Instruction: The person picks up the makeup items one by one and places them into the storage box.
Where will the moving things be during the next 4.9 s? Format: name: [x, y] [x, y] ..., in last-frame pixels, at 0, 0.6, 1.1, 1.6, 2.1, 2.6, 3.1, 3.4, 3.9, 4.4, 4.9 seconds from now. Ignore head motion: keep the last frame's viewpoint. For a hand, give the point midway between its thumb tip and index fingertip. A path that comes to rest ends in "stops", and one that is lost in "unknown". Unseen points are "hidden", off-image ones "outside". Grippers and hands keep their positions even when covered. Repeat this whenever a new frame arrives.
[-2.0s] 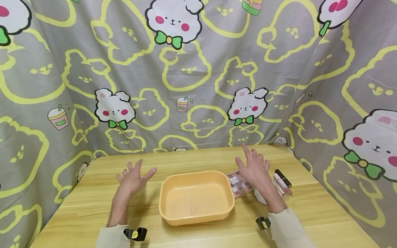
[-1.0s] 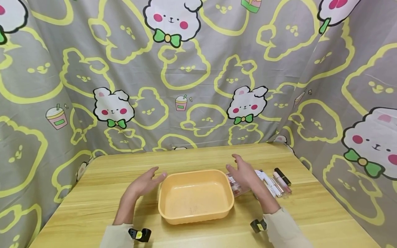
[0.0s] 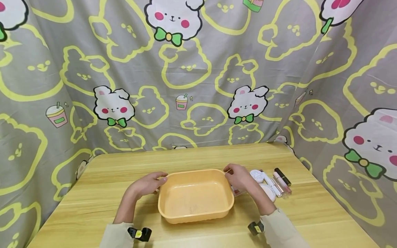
right hand: [225, 173] [225, 176] [224, 176] [224, 177] [224, 177] [225, 176] [233, 169] [237, 168] [239, 170] [237, 174] [235, 182]

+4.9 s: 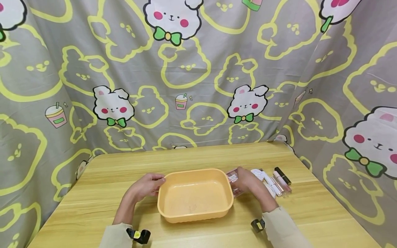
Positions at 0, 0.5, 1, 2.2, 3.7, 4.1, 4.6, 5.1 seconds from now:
right hand: [235, 181] [236, 180] [237, 181] [237, 180] [237, 177] [238, 174] [238, 172] [241, 168]

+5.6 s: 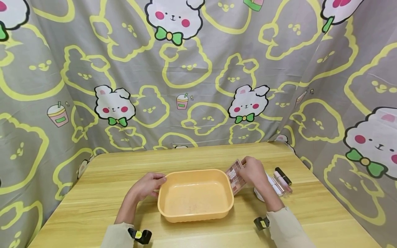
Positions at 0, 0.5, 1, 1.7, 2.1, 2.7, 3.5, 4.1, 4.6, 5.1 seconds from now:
pink eyeshadow palette: [236, 177] [237, 177] [237, 175] [238, 173] [238, 172] [237, 171] [232, 172] [226, 177] [220, 182] [213, 188]
right hand: [242, 169] [240, 168] [241, 165] [243, 161] [244, 160] [245, 157] [238, 159] [229, 165] [222, 168] [214, 175]

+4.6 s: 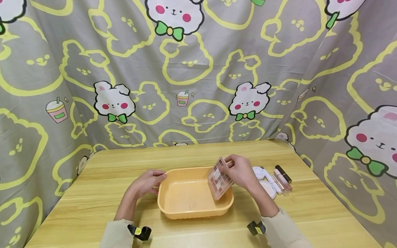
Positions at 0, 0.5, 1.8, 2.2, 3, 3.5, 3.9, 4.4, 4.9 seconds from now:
pink eyeshadow palette: [220, 179] [213, 186] [204, 188] [201, 189] [195, 191] [193, 193] [192, 195] stops
right hand: [222, 166] [215, 172] [207, 176] [207, 178] [203, 181] [203, 185] stops

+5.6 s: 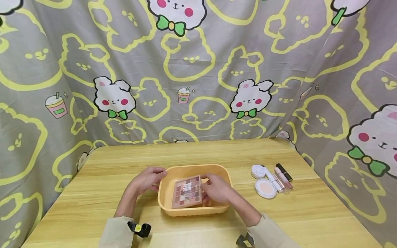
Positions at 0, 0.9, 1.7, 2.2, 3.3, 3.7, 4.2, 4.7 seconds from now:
right hand: [200, 183] [196, 186] [195, 190] [195, 191] [195, 192] [195, 193] [194, 192] [196, 190]

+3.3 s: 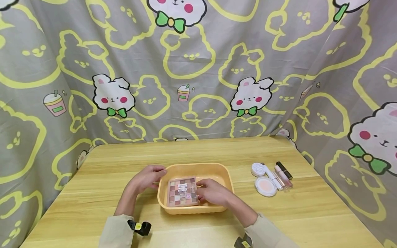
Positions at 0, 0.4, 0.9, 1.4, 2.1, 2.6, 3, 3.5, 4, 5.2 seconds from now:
right hand: [196, 190] [195, 191] [194, 191] [196, 188] [196, 189] [201, 184] [217, 167] [238, 150] [257, 146] [272, 164]

